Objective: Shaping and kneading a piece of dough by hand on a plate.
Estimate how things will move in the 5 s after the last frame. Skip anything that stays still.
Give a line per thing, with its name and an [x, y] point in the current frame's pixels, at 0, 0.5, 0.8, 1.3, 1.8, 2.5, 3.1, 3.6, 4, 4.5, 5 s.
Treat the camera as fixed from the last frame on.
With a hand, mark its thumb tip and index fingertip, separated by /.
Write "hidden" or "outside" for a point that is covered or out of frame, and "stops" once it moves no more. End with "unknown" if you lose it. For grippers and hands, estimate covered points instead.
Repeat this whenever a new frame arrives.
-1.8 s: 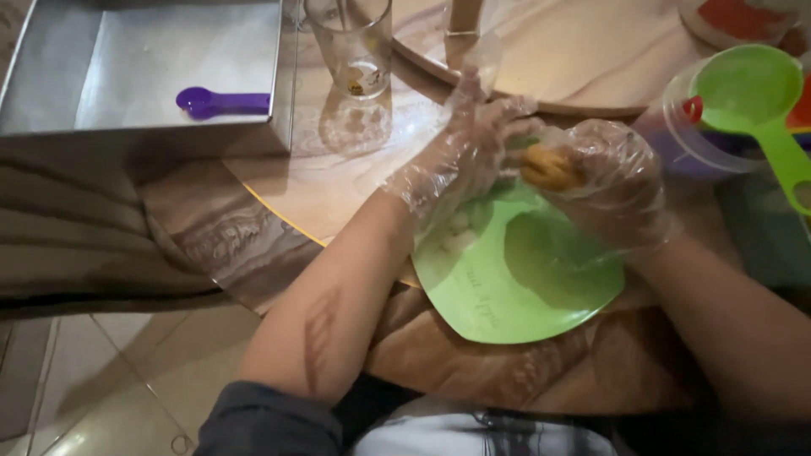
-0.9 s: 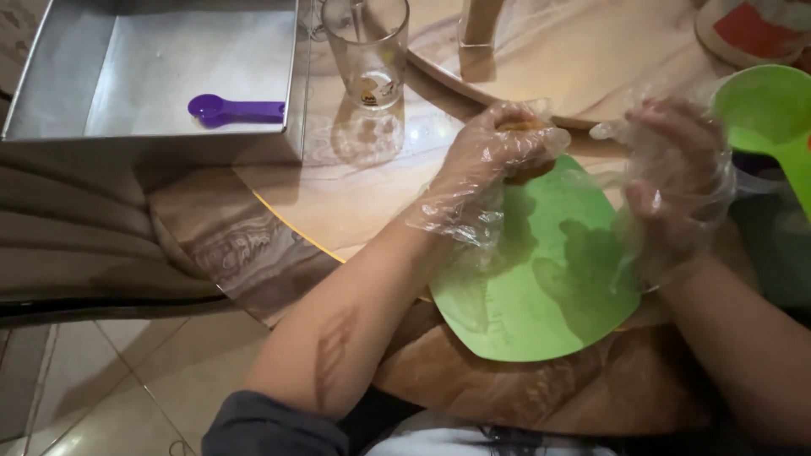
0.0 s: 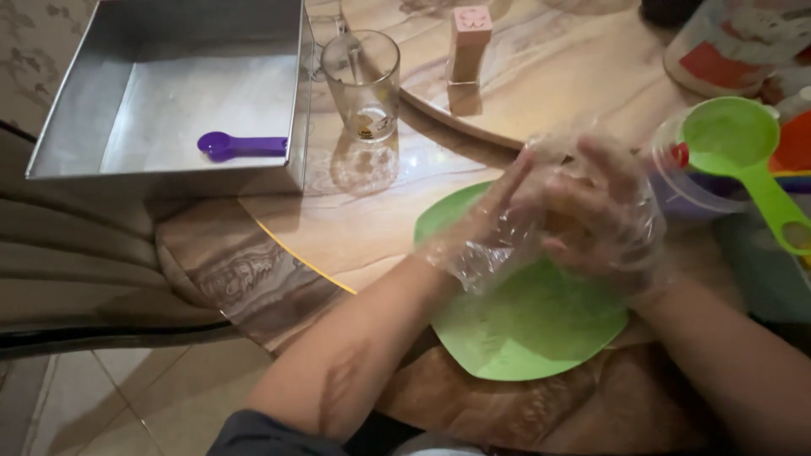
golden-brown dough ball: [565, 223] [593, 221] [589, 230] [541, 203] [513, 204] [518, 217] [517, 217] [518, 228] [524, 245] [543, 213] [541, 210]
left hand: [482, 129]/[516, 147] [533, 187]/[566, 172] [471, 108]/[528, 109] [482, 125]/[543, 138] [495, 119]/[515, 155] [503, 154]/[506, 140] [499, 116]/[508, 132] [478, 122]/[529, 159] [511, 158]/[490, 130] [458, 157]/[470, 123] [580, 245]/[576, 212]
right hand: [525, 214]/[544, 184] [545, 228]/[550, 221] [563, 222]/[579, 241] [561, 247]/[532, 182] [523, 255]/[529, 170] [508, 249]/[500, 168] [497, 212]/[487, 159] [507, 228]/[492, 183] [493, 250]/[492, 205] [543, 188]/[547, 162] [497, 223]/[513, 186]

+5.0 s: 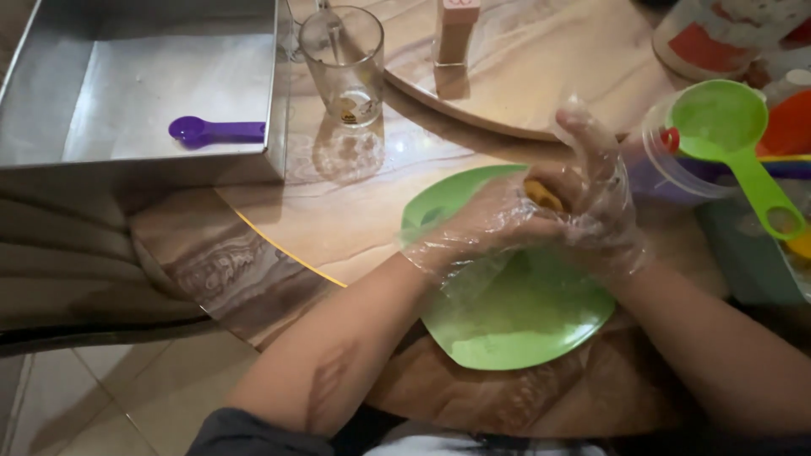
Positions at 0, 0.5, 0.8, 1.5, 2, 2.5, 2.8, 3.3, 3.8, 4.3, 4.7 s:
golden-brown dough ball: [545, 200] [550, 214] [551, 213] [550, 208] [558, 201] [558, 204] [557, 204] [575, 195] [552, 196] [539, 176] [525, 155]
left hand: [584, 236]/[579, 202] [587, 237]/[584, 210] [571, 245]/[578, 211] [580, 207]/[574, 171] [544, 183]/[561, 137] [536, 169]/[550, 144] [540, 172]/[554, 140] [584, 158]/[590, 162] [602, 239]/[579, 220] [574, 211]/[574, 182] [573, 169]/[543, 165]
right hand: [499, 213]/[515, 175] [524, 213]/[522, 185] [524, 243]/[521, 192] [514, 199]/[534, 164] [524, 187]/[540, 164] [523, 188]/[538, 165] [521, 193]/[538, 168] [534, 196]/[553, 160] [547, 231]/[523, 157] [520, 162]/[502, 165] [517, 201]/[568, 104]

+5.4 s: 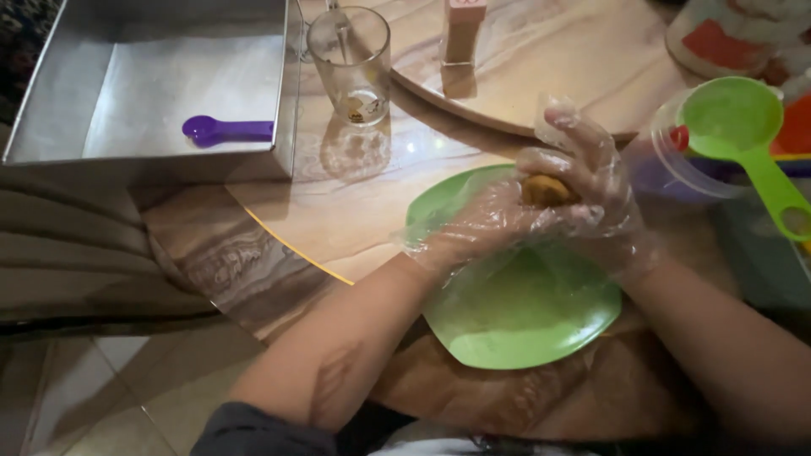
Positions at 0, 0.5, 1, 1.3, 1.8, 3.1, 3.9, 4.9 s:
golden-brown dough ball: [547, 195] [541, 201] [555, 205] [552, 211] [535, 209] [544, 215] [531, 168] [577, 177]
left hand: [579, 224]/[565, 195] [586, 222]/[579, 203] [608, 228]/[608, 197] [552, 211]/[590, 205] [545, 205]/[561, 183] [558, 248]/[566, 211] [544, 176]/[550, 109] [566, 215]/[559, 87]
right hand: [556, 215]/[513, 158] [531, 221]/[518, 174] [517, 189]/[540, 175] [516, 207]/[529, 171] [567, 232]/[506, 188] [532, 236]/[517, 175] [519, 220]/[542, 119] [558, 198]/[581, 104]

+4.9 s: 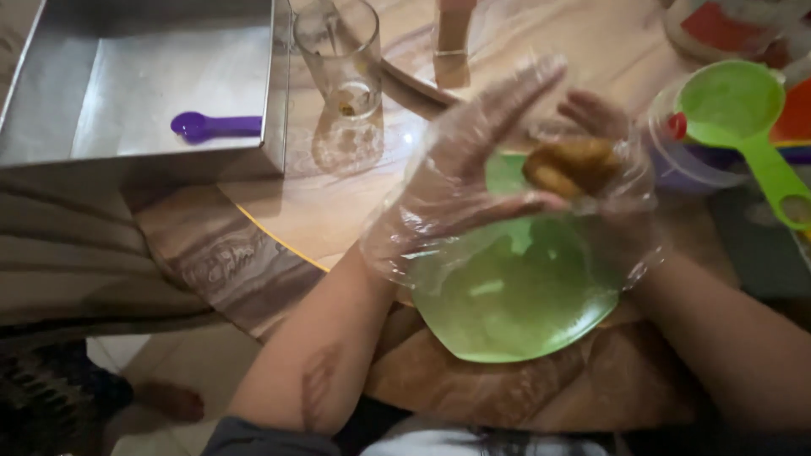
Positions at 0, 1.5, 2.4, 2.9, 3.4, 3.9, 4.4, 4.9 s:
golden-brown dough ball: [573, 168] [557, 196] [576, 198] [570, 196] [579, 195] [563, 211] [556, 213] [544, 211]
left hand: [562, 207]/[554, 74] [535, 223]/[560, 199] [563, 226]/[580, 194] [556, 227]/[582, 174] [557, 201]/[577, 179] [556, 239]/[571, 209] [541, 250]/[567, 209] [556, 249]/[574, 215]
right hand: [554, 190]/[578, 93] [506, 207]/[524, 180] [523, 194]/[541, 188] [539, 183]/[570, 166] [531, 181]/[565, 172] [545, 197]/[567, 122] [514, 198]/[522, 187] [501, 214]/[503, 185]

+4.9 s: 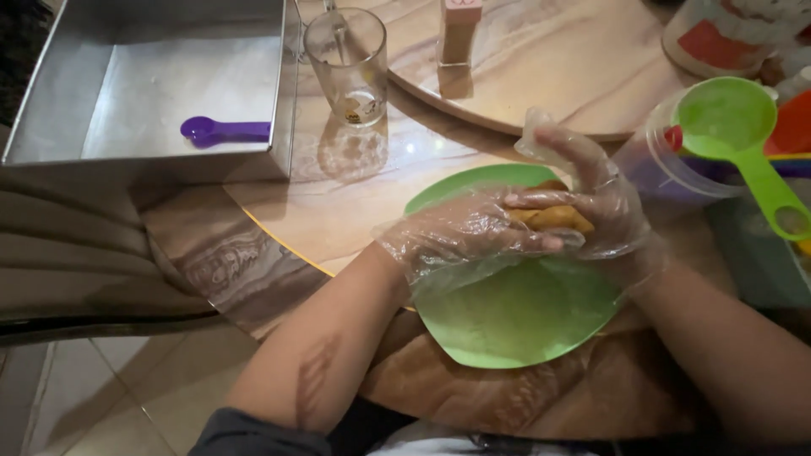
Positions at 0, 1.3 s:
left hand: [561, 252]/[578, 220] [554, 240]/[569, 199]
right hand: [506, 219]/[509, 190] [515, 209]/[518, 164]

